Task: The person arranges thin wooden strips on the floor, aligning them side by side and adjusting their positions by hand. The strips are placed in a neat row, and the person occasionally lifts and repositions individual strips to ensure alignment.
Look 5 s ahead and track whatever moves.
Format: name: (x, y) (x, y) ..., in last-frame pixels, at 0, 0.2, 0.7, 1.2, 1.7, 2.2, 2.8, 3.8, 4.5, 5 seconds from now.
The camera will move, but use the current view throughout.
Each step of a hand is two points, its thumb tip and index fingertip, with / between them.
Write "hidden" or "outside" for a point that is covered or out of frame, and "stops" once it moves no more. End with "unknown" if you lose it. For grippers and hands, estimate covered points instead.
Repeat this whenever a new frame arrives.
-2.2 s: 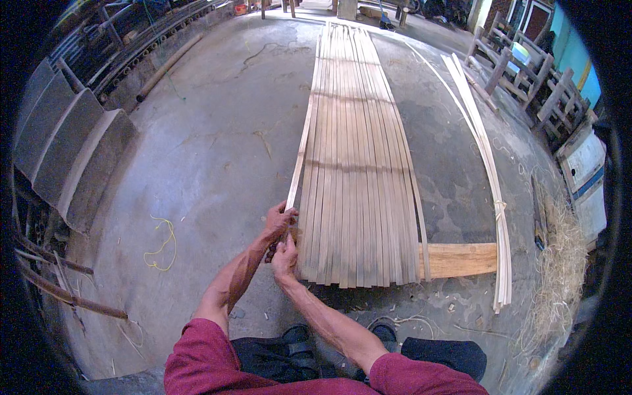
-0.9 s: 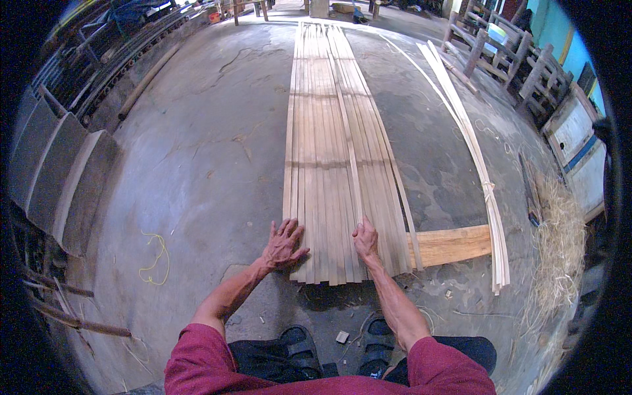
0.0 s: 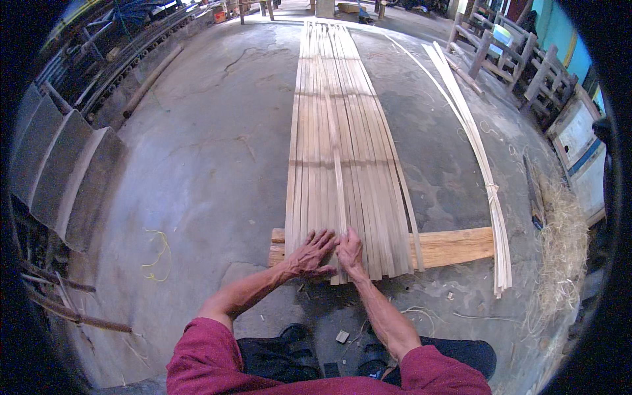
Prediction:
long thin pale wooden strip: (334, 138) (331, 138) (330, 144) (326, 144) (329, 156) (331, 157) (331, 156) (310, 155) (260, 134) (272, 144)
left hand: (335, 270)/(336, 238) (328, 264)/(331, 235) (325, 263)/(326, 231) (327, 264)/(327, 231) (323, 272)/(324, 233) (325, 273)/(326, 236) (325, 272)/(326, 237) (288, 168)/(303, 171) (239, 124)/(262, 106) (276, 156)/(281, 151)
right hand: (344, 234)/(346, 223) (336, 235)/(340, 222) (335, 240)/(342, 224) (334, 244)/(338, 231) (336, 241)/(343, 228) (336, 244)/(344, 231) (341, 244)/(334, 243) (311, 256)/(308, 248) (280, 298)/(279, 284) (272, 308)/(275, 296)

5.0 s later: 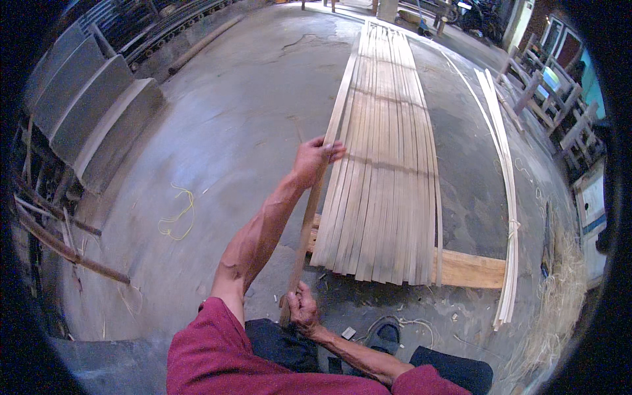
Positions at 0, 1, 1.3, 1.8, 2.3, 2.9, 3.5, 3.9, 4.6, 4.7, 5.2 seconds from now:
long thin pale wooden strip: (332, 133) (354, 132) (396, 131) (391, 146) (391, 146) (388, 146) (455, 101) (474, 135) (438, 173) (440, 175) (465, 166)
left hand: (332, 146)/(336, 142) (335, 222)/(328, 198) (346, 248)/(343, 217) (344, 248)/(342, 217) (350, 256)/(353, 226) (353, 265)/(359, 235) (353, 265)/(360, 235) (351, 265)/(359, 236) (376, 257)/(383, 232) (392, 259)/(402, 234) (435, 274)/(438, 253)
right hand: (290, 294)/(295, 282) (338, 238)/(348, 221) (385, 217)/(393, 203) (382, 234)/(385, 221) (380, 237)/(379, 231) (375, 239)/(376, 231) (458, 159)/(452, 159) (480, 209)/(481, 197) (439, 268)/(442, 254) (442, 263)/(445, 249) (454, 244)/(456, 234)

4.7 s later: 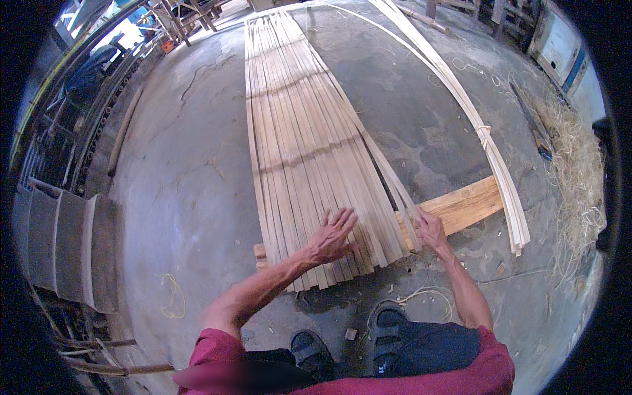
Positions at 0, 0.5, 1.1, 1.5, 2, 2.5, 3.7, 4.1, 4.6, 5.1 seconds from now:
long thin pale wooden strip: (364, 133) (388, 107) (360, 107) (359, 123) (367, 131) (369, 135) (367, 133) (366, 131) (359, 120) (363, 113)
long thin pale wooden strip: (362, 137) (362, 137) (362, 137) (362, 137) (362, 137) (362, 137) (379, 128) (369, 128) (351, 125) (351, 125)
left hand: (357, 246)/(355, 217) (415, 236)/(408, 211) (418, 240)/(405, 214) (407, 250)/(396, 217) (412, 257)/(402, 222) (411, 256)/(402, 224) (403, 241)/(394, 211) (408, 243)/(393, 210) unknown
right hand: (417, 219)/(413, 204) (420, 194)/(418, 181) (414, 217)/(414, 204) (407, 225)/(406, 211) (410, 229)/(410, 212) (407, 231)/(409, 210) (389, 188)/(389, 175) (393, 190)/(393, 177) (396, 188)/(395, 172) (396, 180)/(396, 166)

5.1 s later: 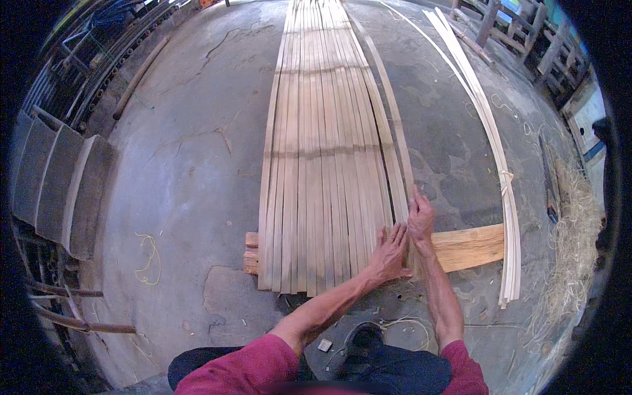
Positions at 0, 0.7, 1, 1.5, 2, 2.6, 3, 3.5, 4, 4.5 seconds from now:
long thin pale wooden strip: (397, 123) (382, 124) (379, 132) (384, 134) (384, 139) (387, 146) (387, 148) (403, 147) (386, 137) (388, 140)
long thin pale wooden strip: (386, 133) (386, 133) (386, 133) (386, 133) (386, 133) (386, 133) (402, 154) (412, 149) (397, 137) (400, 140)
long thin pale wooden strip: hidden hidden hidden hidden hidden hidden hidden (401, 146) (388, 137) (392, 141)
left hand: (408, 275)/(406, 230) (404, 271)/(408, 232) (395, 267)/(396, 230) (395, 266)/(390, 227) (395, 266)/(388, 226) (394, 265)/(390, 225) (396, 265)/(395, 233) (398, 265)/(394, 221) (393, 267)/(392, 216) (392, 265)/(390, 213)
right hand: (411, 202)/(415, 187) (396, 196)/(400, 184) (394, 201)/(397, 192) (396, 205)/(400, 197) (393, 205)/(396, 196) (390, 212)/(392, 205) (391, 208)/(396, 201) (408, 210)/(413, 209) (394, 212)/(402, 208) (400, 211)/(409, 209)

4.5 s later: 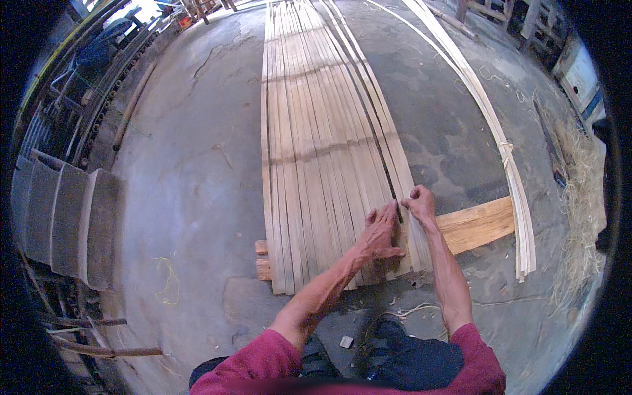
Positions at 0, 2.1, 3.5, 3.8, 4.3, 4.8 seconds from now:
long thin pale wooden strip: (381, 130) (406, 133) (398, 135) (402, 140) (387, 142) (387, 147)
left hand: (402, 254)/(393, 202) (440, 337)/(444, 332) (335, 51)/(360, 57) (404, 203)/(405, 212) (418, 241)/(420, 242) (391, 186)/(385, 176)
right hand: (405, 199)/(413, 196) (434, 186)/(430, 174) (449, 312)/(445, 313) (419, 180)/(415, 189) (417, 190)/(421, 177) (426, 296)/(429, 278)

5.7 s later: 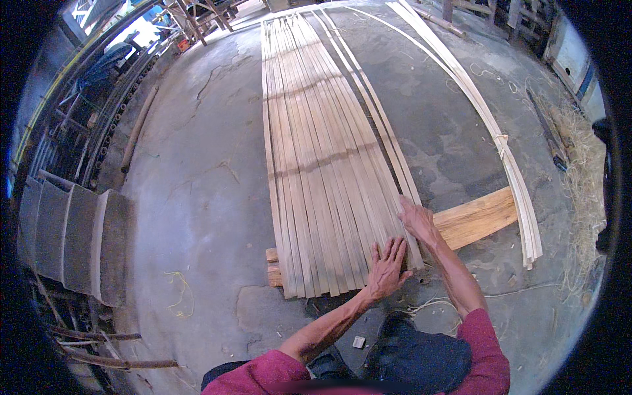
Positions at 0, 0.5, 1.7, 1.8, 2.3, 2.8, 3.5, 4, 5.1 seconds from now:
left hand: (411, 273)/(403, 241) (415, 271)/(403, 236) (407, 264)/(410, 233) (405, 264)/(409, 233) (401, 259)/(386, 222) (401, 260)/(390, 223) (396, 244)/(389, 217) (397, 242)/(387, 211) (405, 242)/(391, 209)

